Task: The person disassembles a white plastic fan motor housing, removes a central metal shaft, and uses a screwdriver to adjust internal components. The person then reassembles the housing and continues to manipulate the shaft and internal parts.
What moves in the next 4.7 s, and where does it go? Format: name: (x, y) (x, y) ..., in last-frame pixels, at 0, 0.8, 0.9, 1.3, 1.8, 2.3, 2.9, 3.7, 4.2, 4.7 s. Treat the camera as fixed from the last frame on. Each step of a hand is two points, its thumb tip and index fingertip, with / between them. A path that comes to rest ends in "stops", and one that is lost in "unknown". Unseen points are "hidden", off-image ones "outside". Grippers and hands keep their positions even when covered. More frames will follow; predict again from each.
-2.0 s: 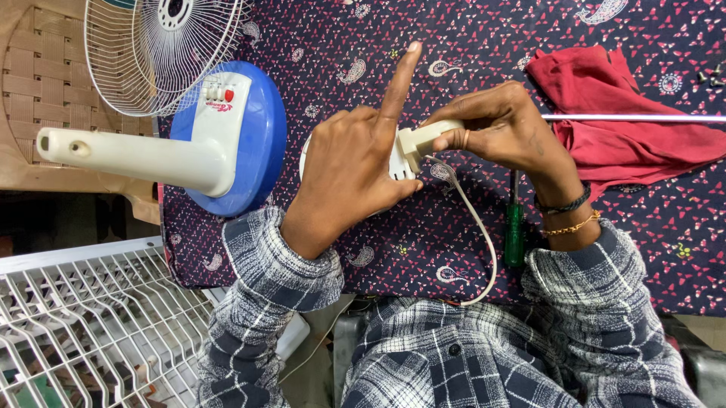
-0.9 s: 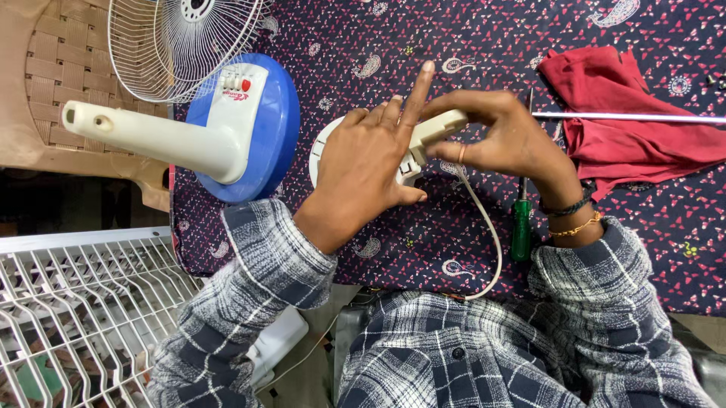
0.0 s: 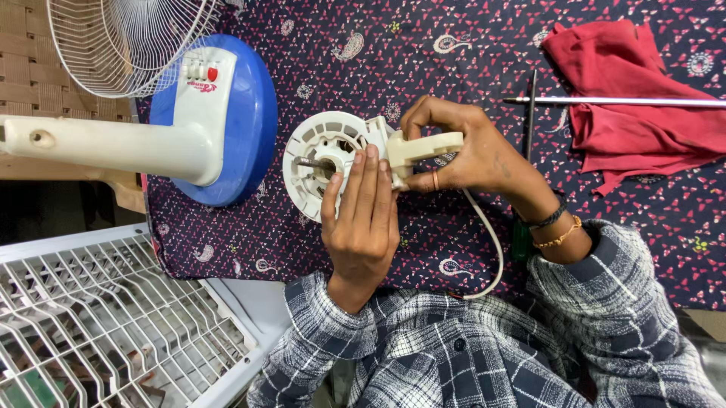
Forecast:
white plastic fan motor housing: (337, 165) (332, 180) (337, 179) (366, 215) (360, 197) (357, 181) (355, 173) (386, 208) (400, 198) (371, 143)
left hand: (388, 188)/(380, 160) (290, 196)/(263, 165) (304, 172)/(307, 140) (356, 228)/(350, 198) (357, 233)/(357, 212) (369, 222)/(371, 200) (372, 209)/(370, 189) (338, 186)/(353, 148) (361, 184)/(366, 135) (320, 121)/(363, 100)
right hand: (408, 183)/(414, 145) (438, 206)/(433, 173) (441, 221)/(437, 194) (401, 228)/(396, 185) (392, 223)/(396, 190) (382, 222)/(375, 181) (413, 205)/(385, 172) (398, 166)/(409, 157) (427, 159)/(436, 149) (688, 162)/(708, 121)

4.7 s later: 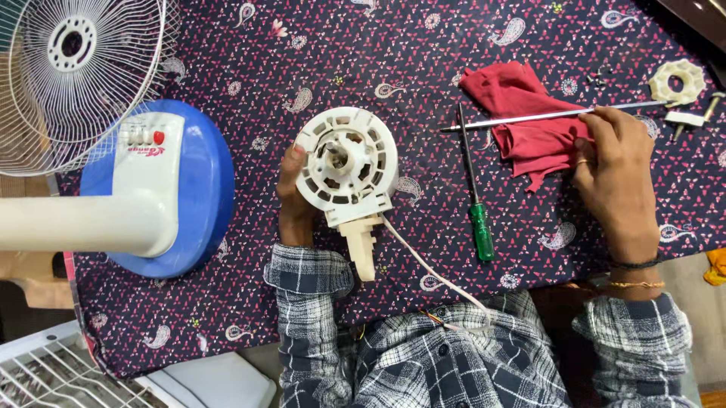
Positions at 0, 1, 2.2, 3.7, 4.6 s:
white plastic fan motor housing: (346, 162) (355, 168) (352, 168) (366, 175) (372, 168)
green-handled screwdriver with dark shaft: (474, 190) (553, 82) (445, 122) (307, 91) (423, 104)
left hand: (299, 146)/(332, 126) (309, 172)/(332, 126) (309, 172)/(331, 124) (318, 157)/(348, 119) (330, 169)/(353, 124)
right hand: (579, 146)/(584, 117) (664, 19)/(611, 80) (433, 43)/(476, 103) (254, 86)/(323, 112) (510, 28)/(543, 69)

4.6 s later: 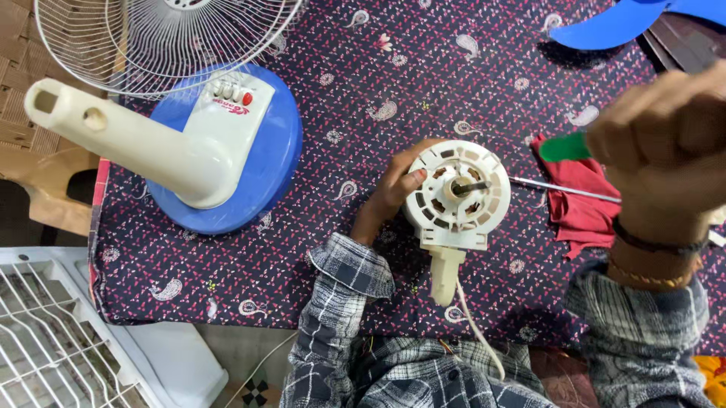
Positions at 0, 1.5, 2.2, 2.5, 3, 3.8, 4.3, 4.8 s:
white plastic fan motor housing: (456, 189) (466, 183) (467, 192) (471, 186) (466, 188) (469, 191) (467, 191) (461, 188)
green-handled screwdriver with dark shaft: (584, 144) (562, 263) (612, 249) (604, 254) (597, 267) (556, 240) (548, 236) (546, 238)
left hand: (422, 177)/(447, 146) (442, 194)/(442, 137) (453, 202)/(445, 142) (454, 202)/(443, 142) (447, 209)/(443, 142) (462, 252)/(427, 151) (465, 247)/(422, 153) (486, 237)/(407, 168)
right hand: outside/(701, 149) (618, 320)/(621, 313) (613, 239)/(600, 264) (702, 342)/(697, 340) outside/(673, 307) (559, 262)/(566, 245) (560, 264)/(564, 237) (585, 265)/(602, 250)

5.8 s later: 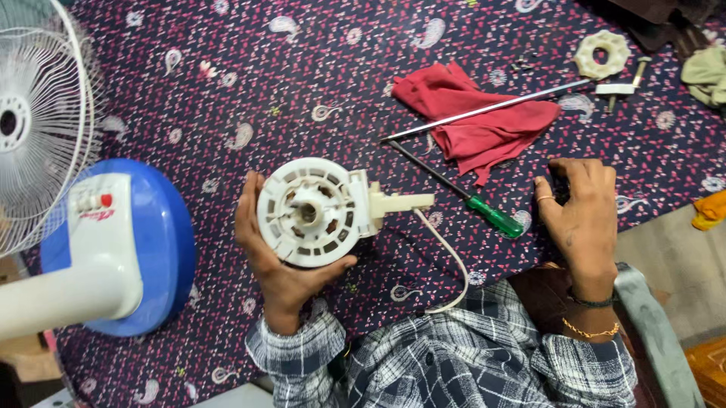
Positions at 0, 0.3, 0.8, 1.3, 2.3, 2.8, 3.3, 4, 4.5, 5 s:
white plastic fan motor housing: (312, 212) (312, 204) (329, 245) (313, 235) (314, 267) (317, 265) (320, 265) (323, 268) stops
left hand: (354, 260)/(243, 196) (349, 246)/(235, 194) (378, 285)/(283, 255) (361, 286)/(285, 232) (314, 270)/(316, 267) (343, 299)/(326, 288) (341, 291)/(325, 278) (319, 287)/(334, 268) (342, 281)/(345, 271) (344, 290)/(343, 276)
right hand: (538, 182)/(552, 167) (531, 180)/(541, 172) (521, 61)/(514, 54) (535, 49)/(532, 37) (440, 278)/(447, 266) (447, 291)/(454, 279) (450, 283)/(445, 263) (405, 323)/(398, 231) (380, 322)/(345, 228) (382, 323)/(350, 218)

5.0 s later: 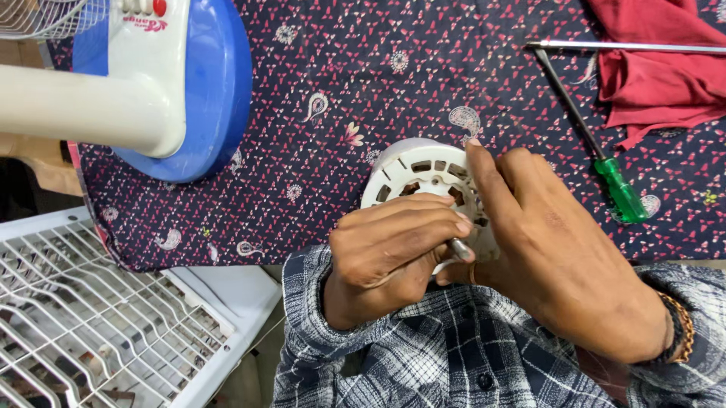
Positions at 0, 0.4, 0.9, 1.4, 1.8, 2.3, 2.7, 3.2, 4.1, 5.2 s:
left hand: (444, 233)/(457, 220) (452, 233)/(460, 219) (461, 242)/(458, 223) (464, 247)/(458, 229) (457, 244)/(454, 226) (464, 240)/(455, 223) (470, 237)/(461, 218) (464, 238)/(459, 219) (471, 252)/(469, 235) (460, 262)/(465, 245)
right hand: (460, 279)/(474, 142) (472, 272)/(470, 148) (468, 279)/(464, 151) (466, 280)/(461, 151) (463, 289)/(456, 153) (665, 327)/(663, 312) (522, 312)/(520, 292) (475, 261)/(483, 247) (477, 258)/(485, 249) (476, 266)/(488, 256)

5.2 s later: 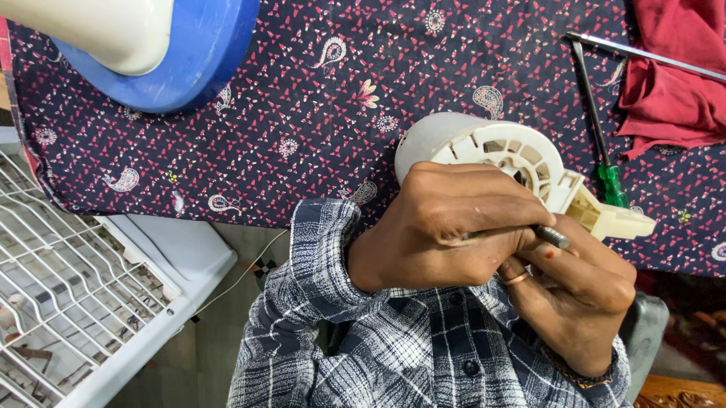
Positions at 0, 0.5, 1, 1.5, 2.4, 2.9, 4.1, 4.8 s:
white plastic fan motor housing: (482, 165) (480, 166) (490, 165) (497, 164) (501, 165) (512, 167) (545, 171) (586, 152)
left hand: (526, 239)/(543, 220) (524, 243)/(542, 220) (538, 240)/(560, 222) (549, 236)/(571, 219) (555, 239)/(578, 215) (556, 227)/(567, 210) (571, 210)/(585, 196) (558, 158)/(599, 151)
right hand: (503, 248)/(521, 239) (503, 251)/(522, 247) (501, 261)/(523, 246) (506, 250)/(539, 251) (498, 241)/(525, 240) (504, 246)/(526, 243) (519, 241)/(541, 248) outside

